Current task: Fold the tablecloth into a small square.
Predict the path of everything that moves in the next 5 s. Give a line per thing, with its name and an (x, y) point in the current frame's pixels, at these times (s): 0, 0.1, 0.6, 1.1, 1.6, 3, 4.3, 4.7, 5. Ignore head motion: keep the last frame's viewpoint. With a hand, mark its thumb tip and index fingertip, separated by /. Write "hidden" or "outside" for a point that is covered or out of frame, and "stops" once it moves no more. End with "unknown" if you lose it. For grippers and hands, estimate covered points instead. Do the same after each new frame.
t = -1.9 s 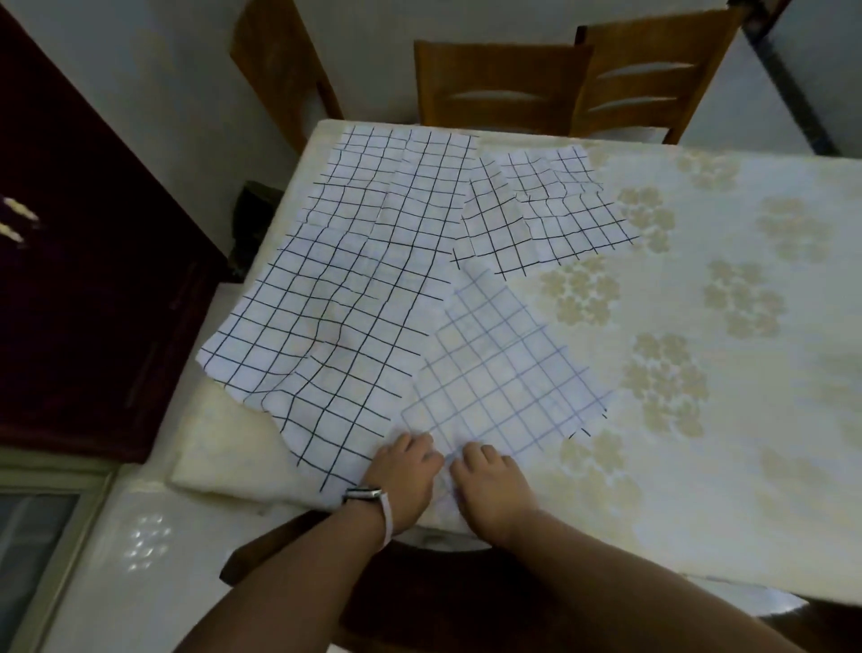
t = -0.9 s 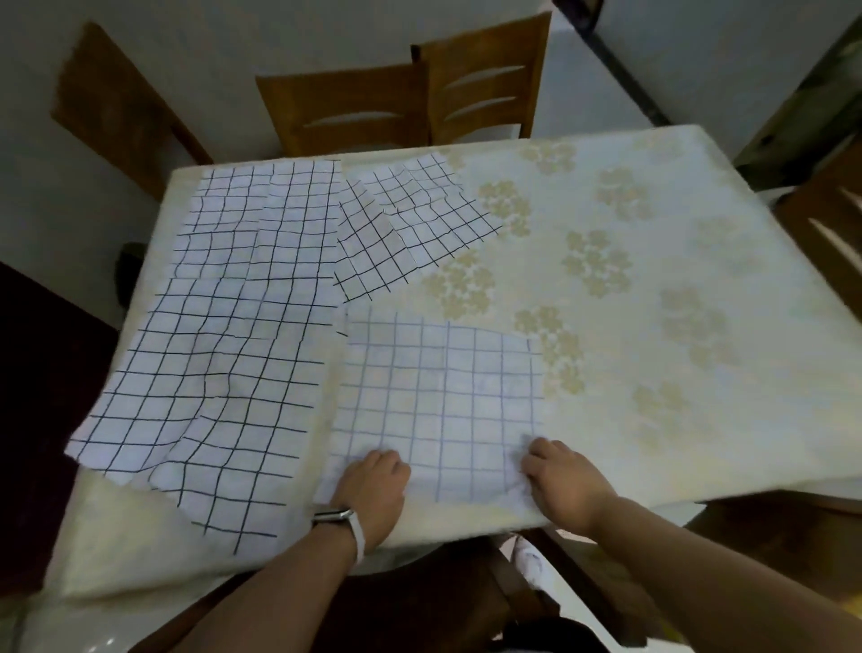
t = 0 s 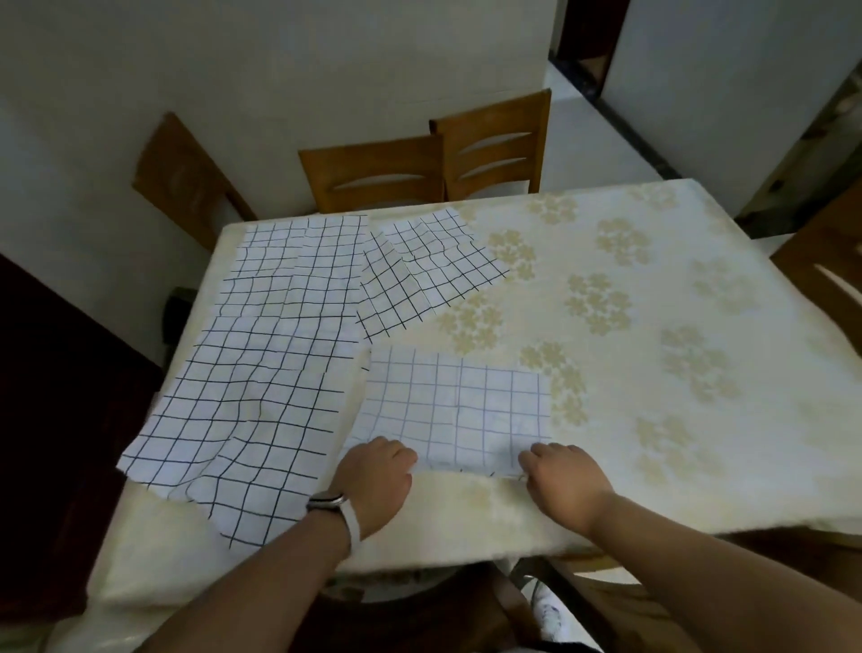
small white grid-patterned tablecloth: (455, 412) (455, 403) (480, 311) (491, 196) (474, 298) (490, 425) (489, 370) stops
left hand: (400, 477)/(405, 480) (397, 452)/(399, 456) (409, 222)/(417, 221) (377, 65)/(387, 70) (402, 333)/(409, 327) (424, 524)/(433, 522) (435, 319)/(434, 330) (439, 334)/(442, 321) (449, 382)/(451, 377)
right hand: (532, 473)/(528, 467) (534, 443)/(531, 435) (568, 244)/(571, 224) (647, 82)/(656, 74) (593, 339)/(599, 330) (574, 531)/(578, 537) (563, 333)/(561, 336) (561, 344)/(555, 333) (562, 391)/(557, 374)

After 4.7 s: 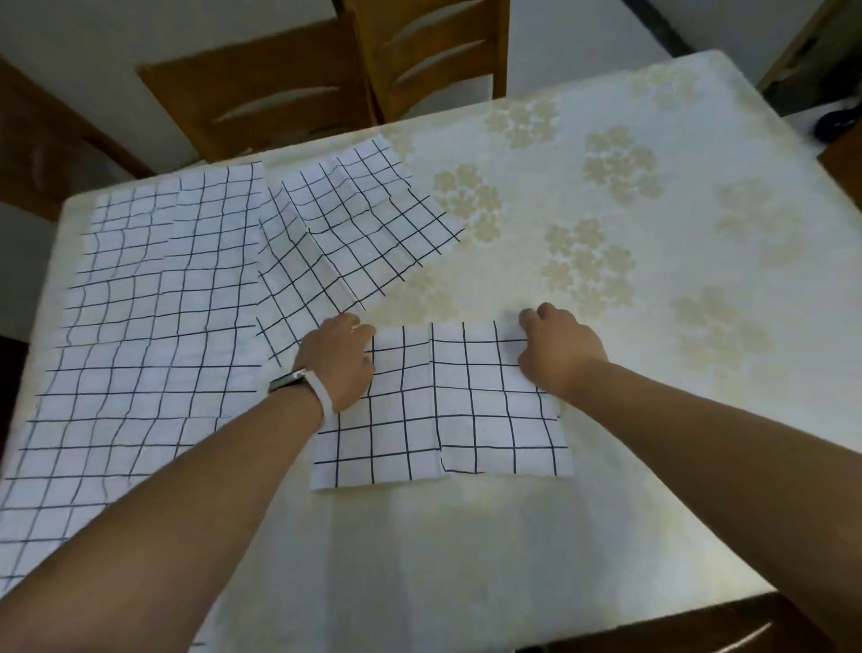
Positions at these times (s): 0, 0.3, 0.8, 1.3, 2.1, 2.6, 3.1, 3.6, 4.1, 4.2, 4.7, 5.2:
small white grid-patterned tablecloth: (439, 401) (435, 402) (435, 402) (442, 419) (463, 496) (453, 502) (465, 515) (466, 512) (465, 511) (464, 510) (467, 525) (446, 557)
left hand: (365, 352)/(370, 326) (380, 432)/(386, 418) (370, 504)/(373, 489) (343, 517)/(359, 516) (334, 574)/(347, 563) (383, 608)/(390, 597) outside/(501, 631) (560, 652)/(517, 585) (571, 631)/(524, 586) (556, 632)/(520, 591) outside outside
right hand: (538, 349)/(529, 329) (540, 424)/(532, 401) (545, 495)/(532, 473) (572, 513)/(555, 499) outside/(527, 642) outside/(500, 638) (608, 628)/(580, 590) (599, 597)/(558, 566) (608, 579)/(586, 573) (607, 580)/(588, 575) (603, 555)/(592, 558) (550, 553)/(543, 547)

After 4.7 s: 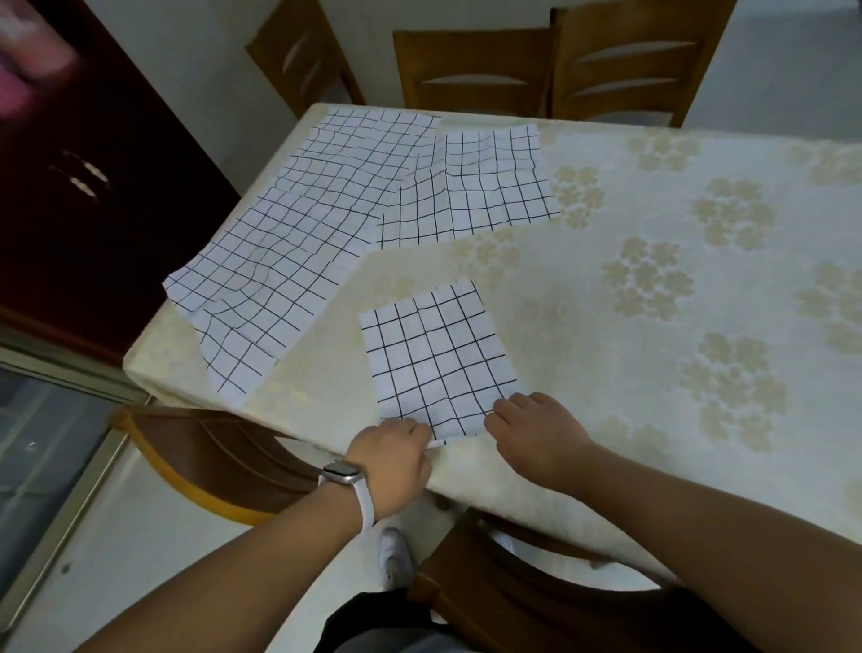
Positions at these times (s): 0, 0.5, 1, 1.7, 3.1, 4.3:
small white grid-patterned tablecloth: (439, 364) (416, 372) (407, 352) stops
left hand: (426, 457)/(421, 452) (401, 438)/(391, 439) (371, 337)/(372, 343) (368, 335)/(367, 332) (438, 329)/(450, 324) (450, 326)/(468, 326)
right hand: (520, 443)/(510, 437) (482, 409)/(480, 407) (446, 315)/(446, 311) (426, 309)/(425, 301) (465, 378)/(482, 367) (480, 360)/(481, 356)

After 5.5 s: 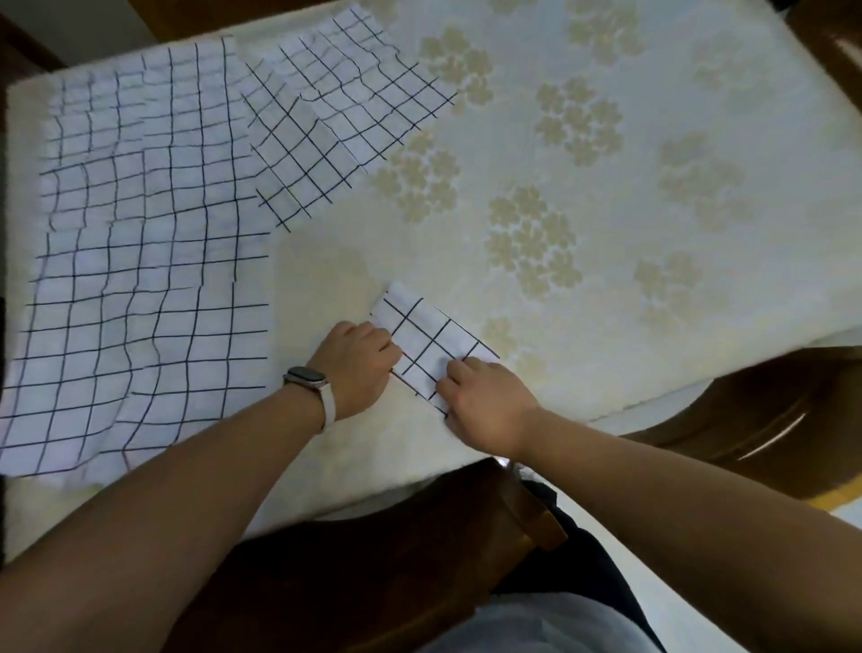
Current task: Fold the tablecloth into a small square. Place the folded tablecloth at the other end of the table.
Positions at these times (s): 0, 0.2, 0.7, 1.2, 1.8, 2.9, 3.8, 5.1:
small white grid-patterned tablecloth: (428, 345) (429, 342) (435, 349) (439, 366) (424, 355) (518, 339) outside outside
left hand: (370, 380)/(376, 372) (388, 363)/(390, 359) (419, 358)/(431, 324) (432, 338)/(440, 313) (396, 319)/(380, 318) (455, 328)/(465, 308) outside outside
right hand: (460, 426)/(459, 401) (443, 403)/(461, 392) (462, 395)/(468, 375) (456, 370)/(479, 337) (479, 355)/(483, 363) (586, 343)/(577, 331) outside outside

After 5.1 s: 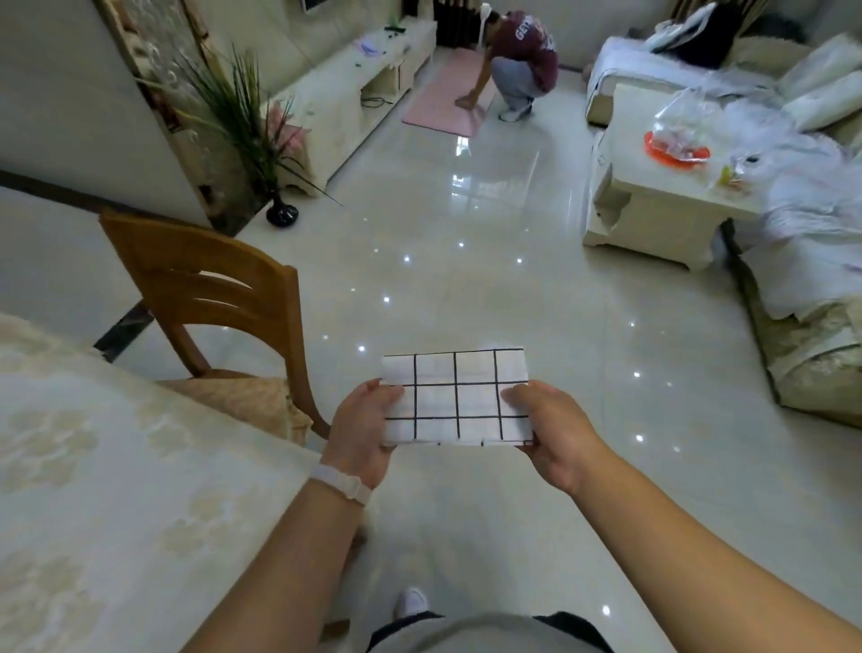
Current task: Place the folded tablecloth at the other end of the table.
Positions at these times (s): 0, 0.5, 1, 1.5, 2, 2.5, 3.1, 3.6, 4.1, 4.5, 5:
small white grid-patterned tablecloth: (455, 397) (422, 314) (441, 221) (395, 181) (287, 140) (209, 147) (143, 112) (63, 141) outside outside outside
left hand: (403, 393)/(400, 381) (384, 304)/(382, 300) (413, 209)/(410, 206) (365, 171)/(361, 169) (248, 135)/(245, 136) (170, 142)/(164, 145) (113, 98)/(107, 100) (32, 125)/(26, 133) outside outside outside
right hand: (504, 399)/(494, 389) (462, 301)/(459, 296) (479, 198)/(476, 192) (429, 153)/(423, 151) (310, 111)/(304, 106) (227, 112)/(219, 110) (155, 73)/(148, 73) (70, 95)/(59, 97) outside outside outside

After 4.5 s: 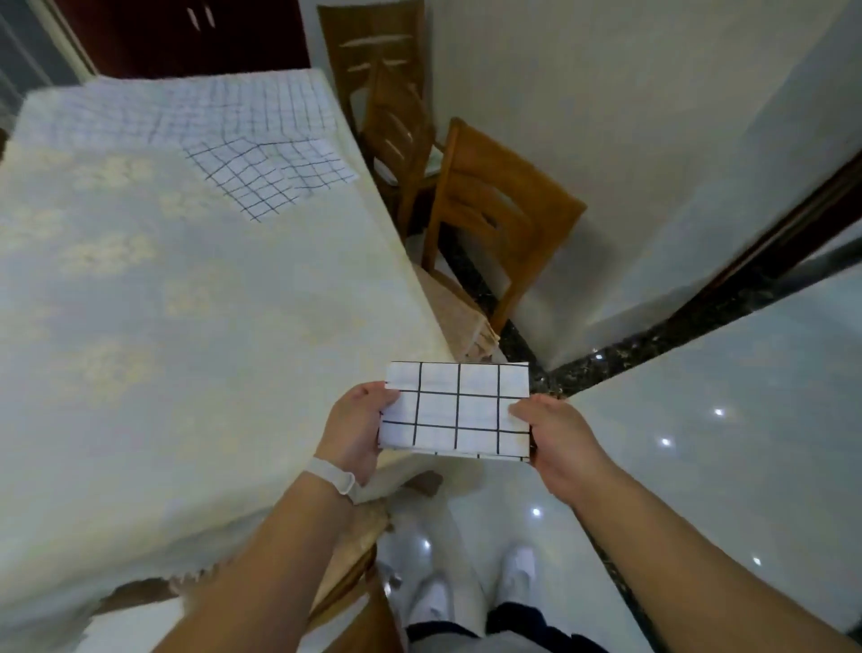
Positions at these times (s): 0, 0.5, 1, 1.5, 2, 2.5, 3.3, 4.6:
small white grid-patterned tablecloth: (457, 409) (393, 395) (395, 388) (399, 382) (399, 382) (399, 382) (399, 382) hidden
left hand: (397, 394)/(400, 392) (339, 401)/(339, 397) (344, 390)/(343, 387) (333, 397)/(337, 398) (318, 445)/(292, 440) outside outside outside
right hand: (509, 410)/(498, 405) (436, 368)/(441, 374) (443, 366)/(448, 364) (443, 361)/(444, 365) (350, 418)/(334, 409) (289, 609)/(254, 607) outside outside

